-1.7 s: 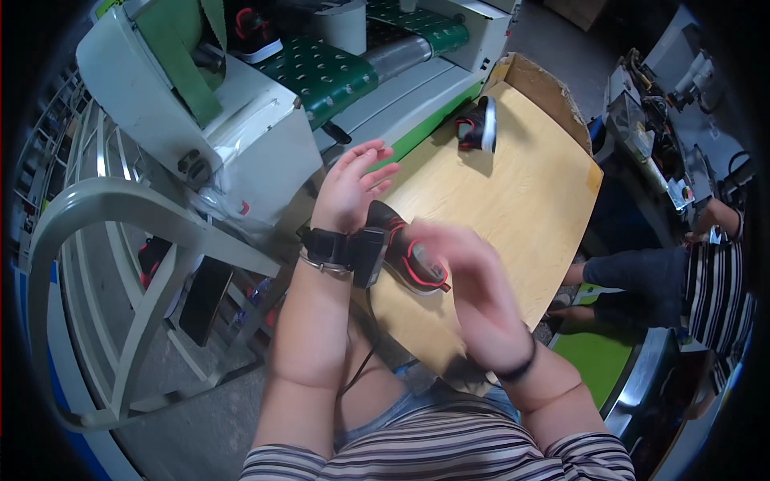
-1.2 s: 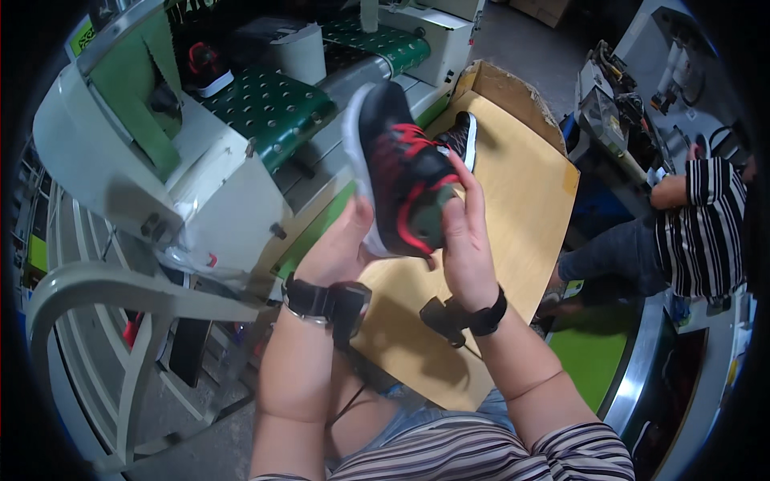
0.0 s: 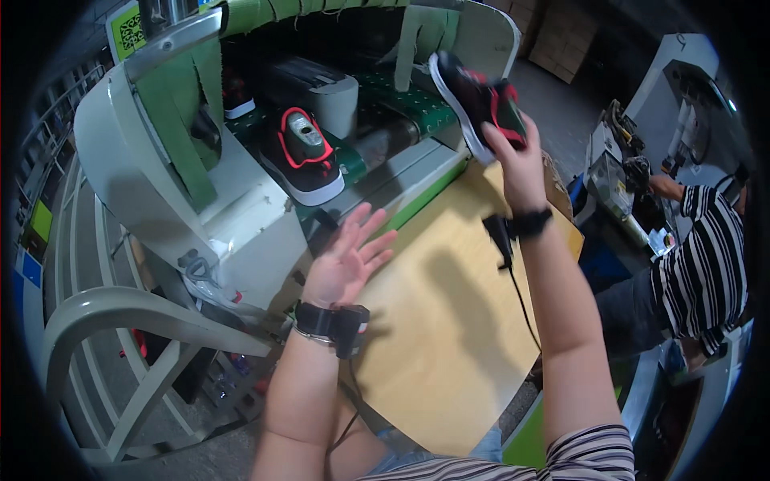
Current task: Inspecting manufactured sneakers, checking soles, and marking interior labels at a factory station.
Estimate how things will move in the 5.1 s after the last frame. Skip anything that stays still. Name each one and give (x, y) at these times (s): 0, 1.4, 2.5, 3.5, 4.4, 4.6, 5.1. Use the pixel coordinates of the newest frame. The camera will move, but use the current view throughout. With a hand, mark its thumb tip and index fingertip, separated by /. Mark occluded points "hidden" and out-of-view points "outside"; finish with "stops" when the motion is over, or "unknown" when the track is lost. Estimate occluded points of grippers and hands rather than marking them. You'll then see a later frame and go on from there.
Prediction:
black sneaker with red trim: (479, 106) (389, 78) hidden hidden hidden hidden hidden
black sneaker with red trim: hidden (486, 227) (468, 363) (465, 369) (455, 352) (449, 354) (441, 348)
left hand: (350, 224)/(367, 207) (361, 248)/(368, 238) (415, 303)/(414, 290) (401, 286)/(393, 292) (412, 288)/(410, 282) (412, 285)/(410, 281) (430, 287)/(429, 283)
right hand: (490, 128)/(504, 109) (409, 404)/(415, 367) (441, 381)/(457, 340) (443, 382)/(464, 340) (448, 384)/(474, 346) (449, 386)/(474, 349) (445, 388)/(466, 347)

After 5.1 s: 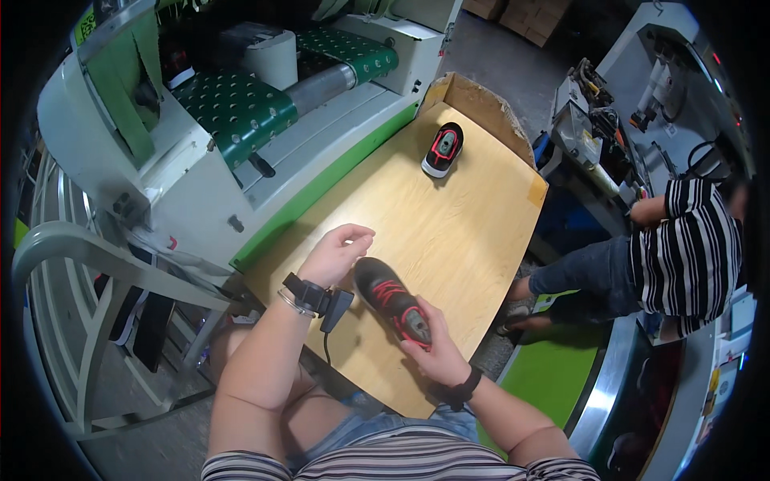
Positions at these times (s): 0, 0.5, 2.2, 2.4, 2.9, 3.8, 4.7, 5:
black sneaker with red trim: (392, 303) (382, 319) (363, 308) (362, 305) (378, 307) (409, 310) stops
black sneaker with red trim: (443, 149) (442, 148) (393, 287) (395, 284) (396, 282) (399, 286) (396, 281) (404, 279)
black sneaker with red trim: hidden hidden (385, 203) (385, 203) (385, 203) (381, 191) (267, 121) (229, 109)
left hand: (371, 240)/(373, 237) (407, 274)/(408, 267) (412, 342)/(421, 286) (412, 341)/(420, 286) unknown
right hand: (404, 345)/(419, 300) (429, 138)/(465, 125) (418, 323)/(430, 278) (417, 323)/(430, 278) (417, 322)/(429, 278) (422, 177)/(402, 155) (409, 323)/(430, 276) (429, 300)/(442, 271)

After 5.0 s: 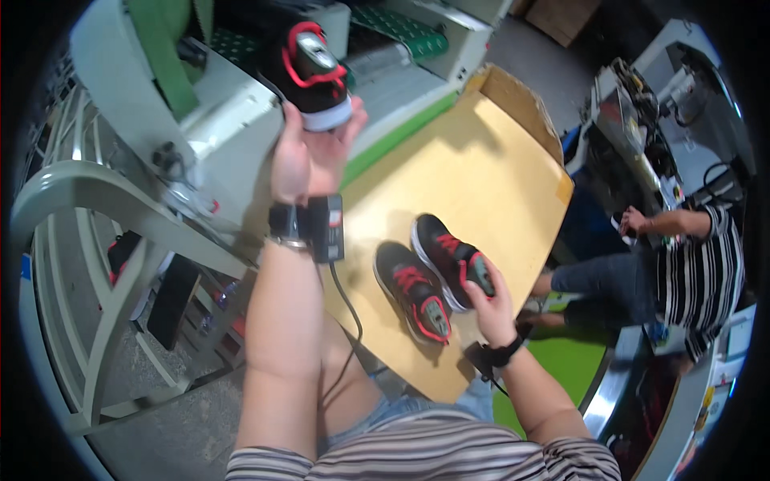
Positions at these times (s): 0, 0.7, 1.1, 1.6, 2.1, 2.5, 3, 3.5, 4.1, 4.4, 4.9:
black sneaker with red trim: (411, 292) (411, 292) (411, 292) (411, 292) (411, 292) (511, 207) outside outside stops
black sneaker with red trim: (452, 261) outside outside outside outside outside outside outside hidden hidden hidden
black sneaker with red trim: (307, 75) outside stops
black sneaker with red trim: hidden (450, 129) (500, 194) (504, 206) outside outside outside outside stops
black sneaker with red trim: hidden hidden hidden hidden hidden hidden hidden (534, 151) (534, 151) (526, 190) (516, 309)
left hand: (282, 103)/(326, 85) (375, 114)/(391, 109) (395, 141)/(396, 132) (422, 160)/(410, 147) (357, 85)/(434, 88) (344, 64)/(426, 74) (337, 71)/(408, 71) (376, 115)/(407, 116) (383, 142)/(394, 143) (398, 142)/(408, 142) (379, 148)/(388, 146)
right hand: (469, 284)/(482, 257) (432, 31)/outside (485, 209)/(481, 173) (490, 198)/(511, 173) (482, 299)/(495, 234) (540, 216)/(546, 198) (459, 8)/outside (442, 375)/(428, 335) (470, 199)/(494, 172) (499, 171)/(522, 172) (482, 338)/(462, 284)

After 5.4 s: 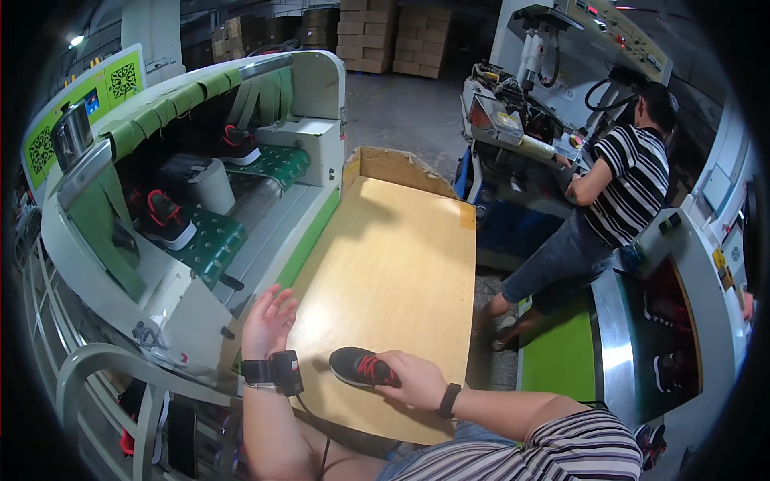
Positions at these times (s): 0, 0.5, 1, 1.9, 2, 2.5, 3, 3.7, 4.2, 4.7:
black sneaker with red trim: (369, 368) (369, 369) (366, 369) (413, 314) (420, 312) (417, 312) (417, 314) (423, 312) (415, 311) (289, 151)
black sneaker with red trim: hidden hidden (438, 203) (330, 284) (354, 281) (342, 272) (276, 238) (340, 271) (217, 247) (201, 244)
left hand: (268, 294)/(277, 287) (264, 296)/(273, 288) (265, 296)/(273, 289) (342, 298)/(307, 284) (367, 297)/(326, 269) (337, 274)/(327, 256) (315, 268)/(249, 238) (297, 281)/(330, 242) (208, 259)/(234, 236) (243, 267)/(258, 248)
right hand: (381, 387)/(382, 358) (383, 386)/(384, 357) (386, 385)/(385, 356) (434, 330)/(448, 294) (436, 332)/(451, 296) (433, 334)/(446, 298) (435, 332)/(447, 297) (434, 330)/(446, 296) (432, 339)/(447, 296) (307, 167)/(321, 121)

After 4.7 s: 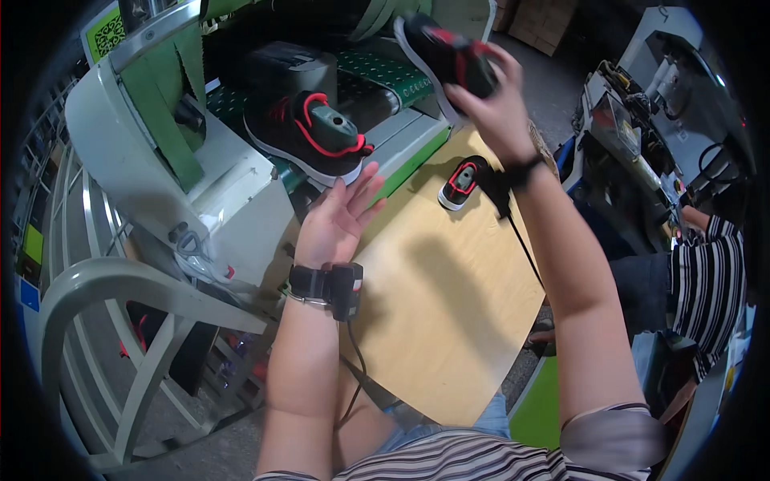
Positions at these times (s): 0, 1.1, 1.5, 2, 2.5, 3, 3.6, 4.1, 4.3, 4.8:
black sneaker with red trim: (307, 138) (284, 136) (284, 136) (284, 136) (284, 136) (284, 136) (284, 136) (284, 136) hidden hidden
black sneaker with red trim: (463, 182) (417, 314) (420, 314) (428, 321) (432, 317) (425, 318) (414, 333) (417, 333) (411, 333) (418, 337)
black sneaker with red trim: hidden hidden hidden hidden (481, 210) (481, 210) (455, 274) (452, 305) stops
left hand: (335, 178)/(357, 162) (354, 203)/(366, 195) (342, 207)/(351, 200) (433, 300)/(421, 285) (423, 296)/(421, 291) (426, 303)/(423, 297) (418, 327)/(428, 313) (420, 330)/(426, 313) (418, 329)/(422, 314) (432, 337)/(429, 317)
right hand: (448, 93)/(477, 51) (428, 333)/(444, 294) (424, 336)/(440, 292) (425, 338)/(439, 292) (423, 337)/(441, 290) (453, 231)/(461, 216) (464, 290)/(443, 255) (460, 342)/(479, 298) (456, 345)/(477, 292) (325, 203)/(319, 197)

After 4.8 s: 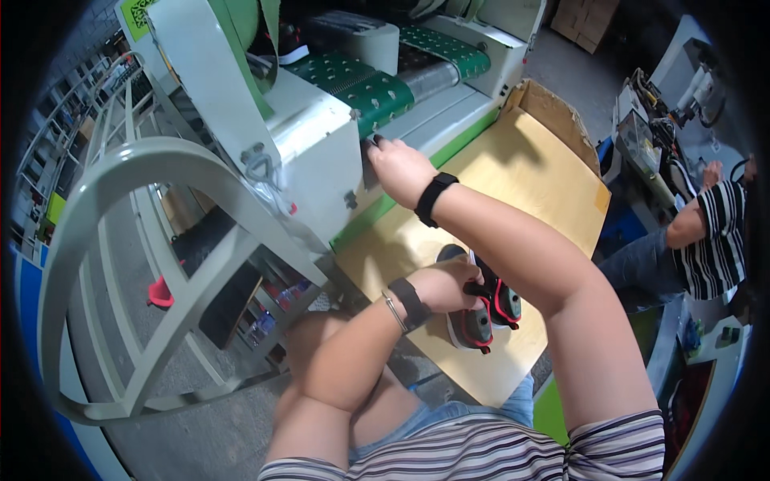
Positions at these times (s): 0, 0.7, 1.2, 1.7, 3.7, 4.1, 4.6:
marker pen with black cap: (375, 142) (568, 293) (562, 343) (560, 300) (536, 328) (525, 330) (528, 333)
left hand: (478, 304)/(475, 285) (515, 314)/(518, 288) (520, 378)/(520, 389) (501, 356)/(498, 348) (484, 361)/(479, 351) stops
right hand: (384, 163)/(377, 158) (536, 303)/(541, 293) (551, 344)/(542, 351) (531, 295)/(530, 293) (503, 321)/(505, 321) (492, 321)/(493, 322) (495, 322)/(497, 320)

